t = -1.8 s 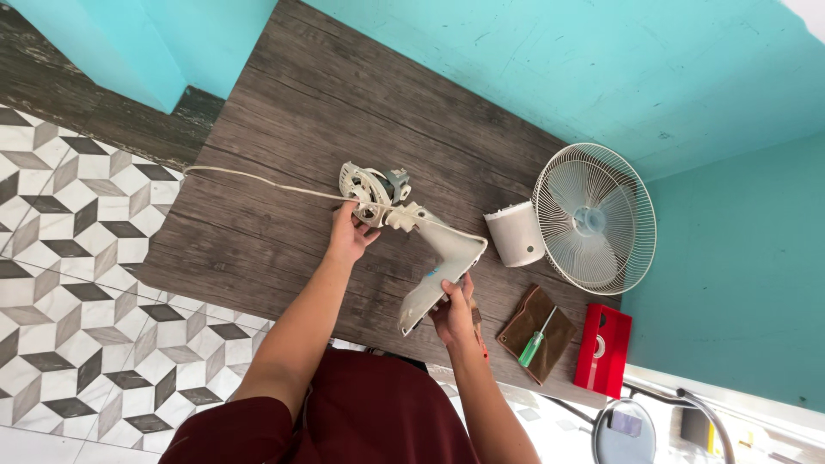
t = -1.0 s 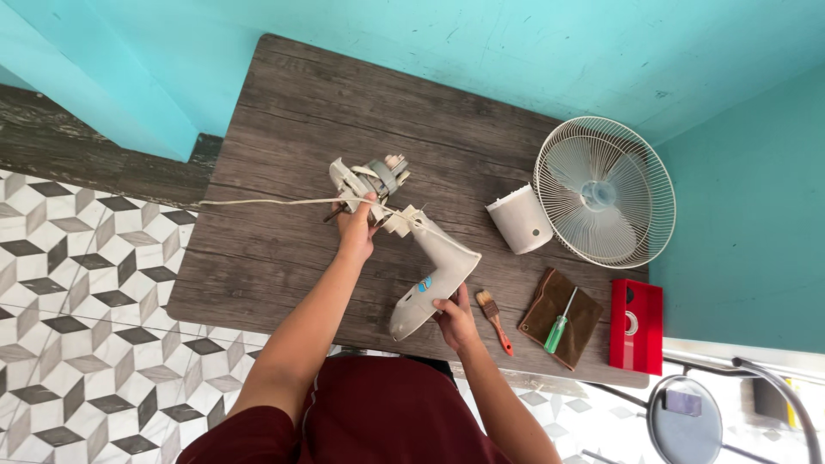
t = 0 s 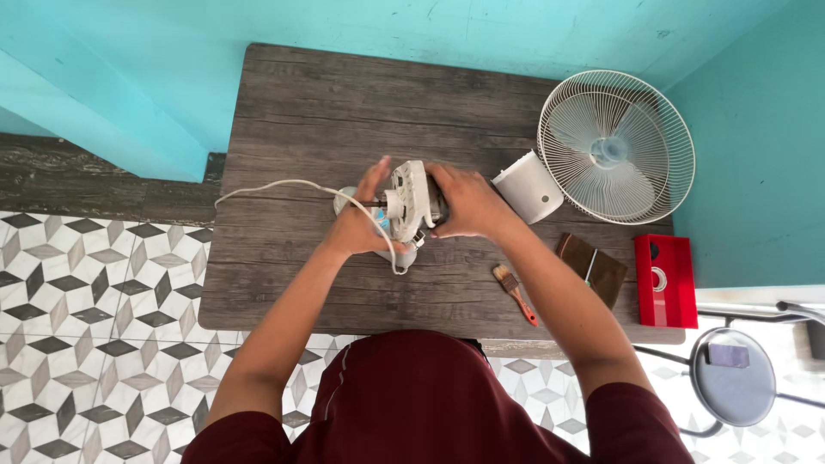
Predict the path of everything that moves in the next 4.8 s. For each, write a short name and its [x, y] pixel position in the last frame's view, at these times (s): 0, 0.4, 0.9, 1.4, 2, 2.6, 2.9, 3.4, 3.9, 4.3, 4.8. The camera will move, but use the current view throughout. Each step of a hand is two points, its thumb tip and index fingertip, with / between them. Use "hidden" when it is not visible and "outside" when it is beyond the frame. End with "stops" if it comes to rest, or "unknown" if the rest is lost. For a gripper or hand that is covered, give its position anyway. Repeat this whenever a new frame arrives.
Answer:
white fan motor and stand: [405, 213] [384, 213] [392, 215] [446, 213] [453, 242] [430, 199] [420, 195] [424, 193] stops
white power cord: [297, 182] [297, 182] [297, 182] [297, 182] [297, 182] [297, 182] [297, 182] [283, 256] [291, 250] stops
left hand: [404, 254]/[381, 162] [296, 223]/[312, 204] [341, 245]/[354, 250] [393, 199]/[393, 186] [445, 242]/[466, 220] [415, 244]/[399, 200] [377, 243]/[351, 201] [361, 264]/[353, 252] [386, 232]/[368, 191] [372, 240]/[347, 204] [382, 244]/[384, 187]
right hand: [435, 235]/[423, 164] [408, 240]/[415, 178] [427, 238]/[424, 175] [484, 237]/[468, 181] [488, 269]/[461, 217] [457, 224]/[455, 159] [454, 224]/[452, 159] [461, 215]/[457, 149] [464, 218]/[458, 142] [499, 237]/[550, 169] [437, 299]/[455, 267]

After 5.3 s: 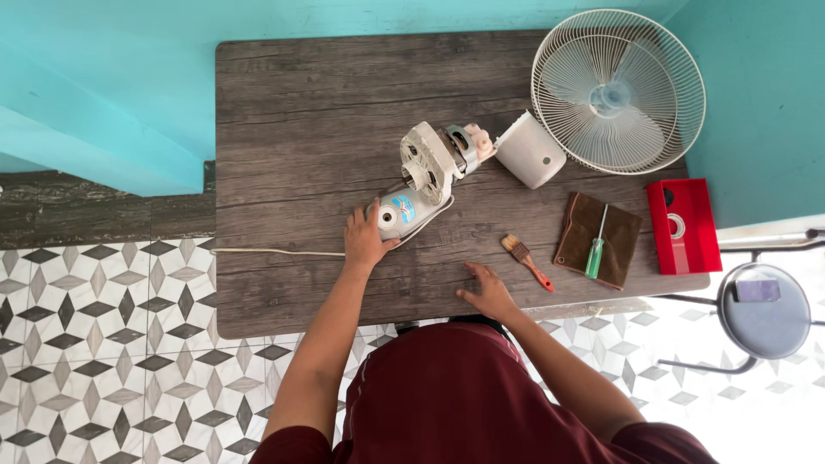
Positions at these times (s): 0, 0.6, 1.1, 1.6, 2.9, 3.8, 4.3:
white power cord: [303, 253] [303, 253] [304, 283] [323, 294] [466, 56] [371, 104] [371, 104]
left hand: [400, 243]/[377, 196] [387, 264]/[355, 218] [288, 276]/[284, 274] [316, 302]/[305, 278] unknown
right hand: [455, 291]/[464, 258] [403, 281]/[399, 247] [359, 282]/[351, 267] [358, 285]/[353, 279] [508, 146]/[507, 140] [498, 252]/[487, 265] [508, 247]/[472, 245]

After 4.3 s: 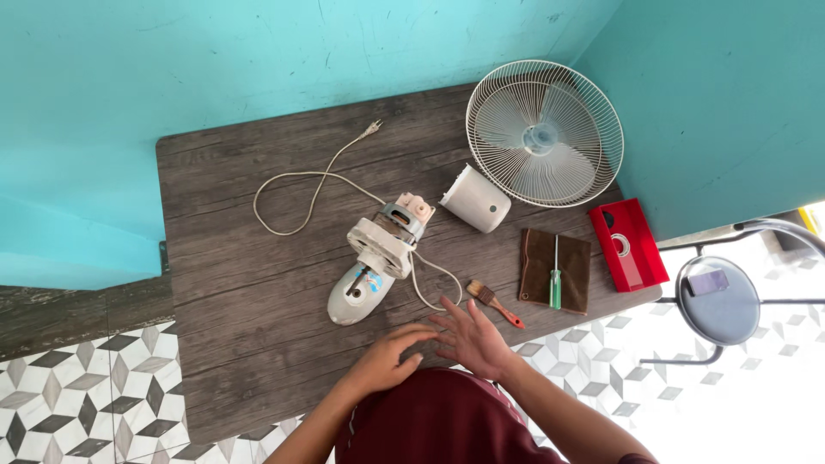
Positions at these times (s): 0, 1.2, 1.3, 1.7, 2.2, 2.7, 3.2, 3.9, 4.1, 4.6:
green-handled screwdriver: [556, 277] [556, 277] [556, 277] [556, 277] [556, 277] [550, 276] [600, 270] [595, 277] stops
brown cloth: [554, 271] [554, 271] [554, 271] [554, 271] [554, 271] [554, 271] [554, 271] [552, 275] [559, 279] [534, 314]
left hand: [417, 360]/[434, 331] [450, 327]/[453, 313] [450, 322]/[453, 302] [435, 279]/[472, 265] [368, 303]/[357, 289] [464, 313]/[464, 298] [393, 302]/[390, 288] [467, 318]/[470, 303] [496, 322]/[498, 302] [529, 308]/[513, 268]
right hand: [473, 300]/[440, 299] [552, 295]/[494, 301] [540, 311]/[487, 299] [471, 341]/[452, 299] [546, 293]/[555, 269] [541, 290]/[558, 274] [599, 287]/[607, 270] [565, 292]/[588, 272] [575, 286]/[568, 268] [533, 354]/[529, 305]

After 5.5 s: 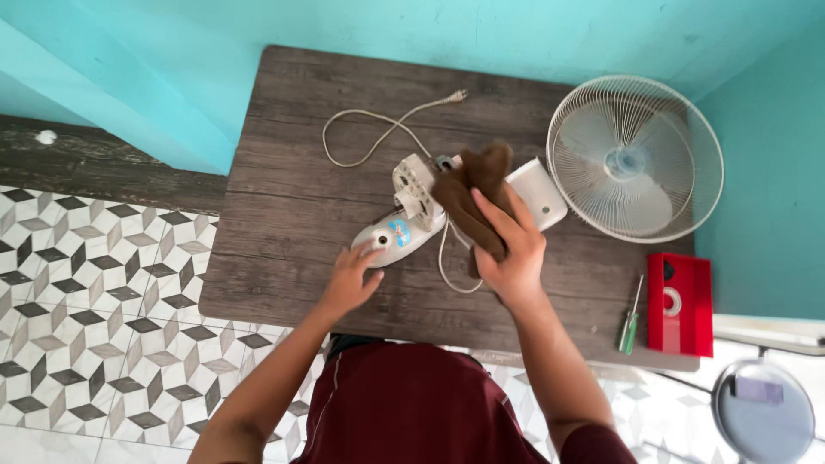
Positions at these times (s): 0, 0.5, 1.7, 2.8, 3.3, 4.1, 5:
white fan motor and stand: [412, 206] [419, 213] [416, 214] [416, 215] [428, 206] [415, 212] [430, 211]
brown cloth: [474, 197] [400, 255] [329, 281] [368, 249] [366, 240] [337, 188] [341, 249]
left hand: [384, 274]/[386, 248] [365, 261]/[371, 225] [359, 260]/[374, 226] [353, 261]/[369, 228] [351, 252]/[366, 226] [353, 166]/[356, 155] [326, 299]/[352, 286]
right hand: [491, 240]/[484, 200] [405, 282]/[413, 250] [335, 301]/[341, 270] [360, 273]/[376, 246] [392, 243]/[406, 226] [407, 227]/[423, 215] [418, 210]/[428, 214]

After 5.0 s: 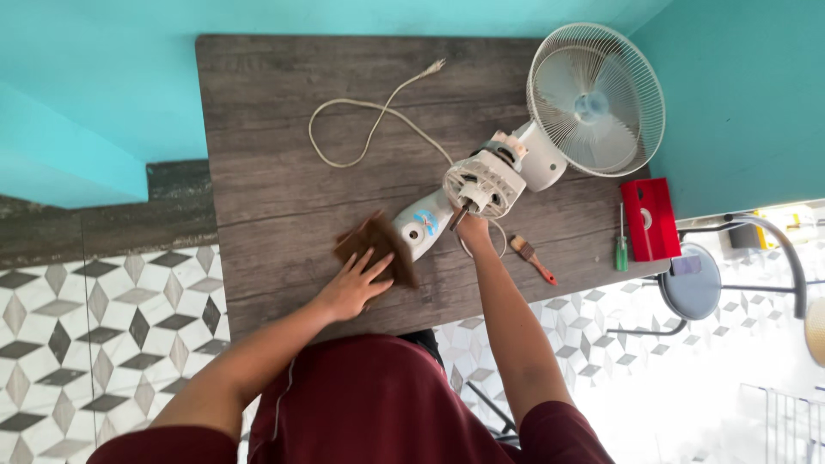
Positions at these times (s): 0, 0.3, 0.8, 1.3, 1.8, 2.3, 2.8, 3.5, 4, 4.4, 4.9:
white fan motor and stand: [470, 193] [464, 196] [465, 191] [465, 191] [464, 183] [465, 187] [489, 201] [476, 194] [472, 202] [476, 200] [485, 194]
brown cloth: [378, 253] [347, 280] [471, 285] [517, 237] [513, 222] [473, 272] [454, 275] stops
orange-handled paintbrush: [531, 258] [531, 258] [531, 258] [531, 258] [531, 258] [531, 258] [531, 261] [529, 245] [541, 237] [529, 233] [541, 209]
left hand: [369, 305]/[392, 284] [357, 312]/[371, 293] [462, 270]/[465, 255] [450, 241]/[434, 225] [447, 214]/[442, 223] [447, 224]/[444, 240] [483, 192]/[499, 150] [484, 190]/[483, 165] [484, 197]/[484, 170] [488, 198]/[486, 168] [490, 196]/[487, 163]
right hand: [447, 193]/[451, 194] [444, 194]/[453, 179] [521, 268]/[482, 241] [529, 242]/[519, 221] [518, 237]/[520, 195] [480, 286]/[477, 264] [532, 281]/[551, 259] [528, 273]/[535, 262] [554, 256]/[567, 245] [550, 238]/[559, 226] [552, 218]/[557, 210]

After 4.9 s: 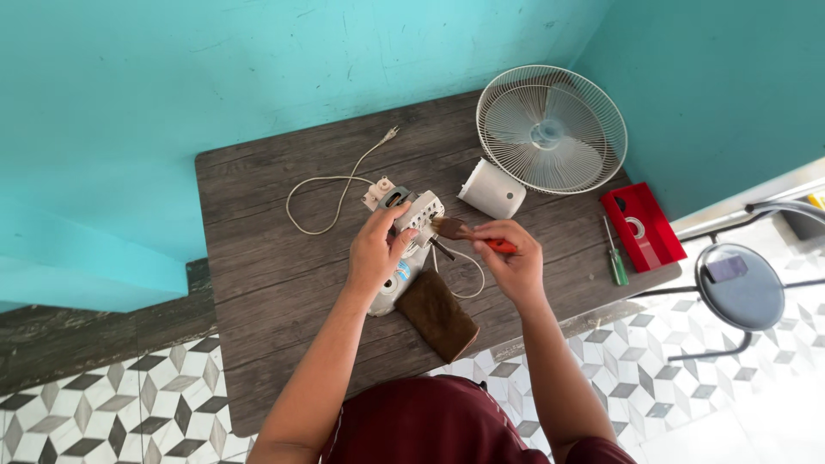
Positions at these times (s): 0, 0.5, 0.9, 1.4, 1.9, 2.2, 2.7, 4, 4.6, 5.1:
orange-handled paintbrush: [473, 236] [472, 244] [486, 234] [492, 228] [494, 227] [494, 225] [490, 237] [469, 270] [465, 283] [469, 282]
left hand: [417, 233]/[408, 205] [417, 232]/[405, 205] [414, 234]/[405, 207] [416, 231]/[405, 205] [414, 232]/[404, 206] [414, 232]/[404, 206] [413, 232]/[403, 206] [399, 221]/[402, 206] [398, 223]/[400, 209] [410, 252]/[398, 216]
right hand: [480, 241]/[481, 233] [479, 248]/[480, 239] [490, 239]/[493, 230] [491, 230]/[493, 222] [490, 232]/[491, 226] [491, 228]/[491, 222] [488, 236]/[490, 231] [459, 278]/[458, 272] stops

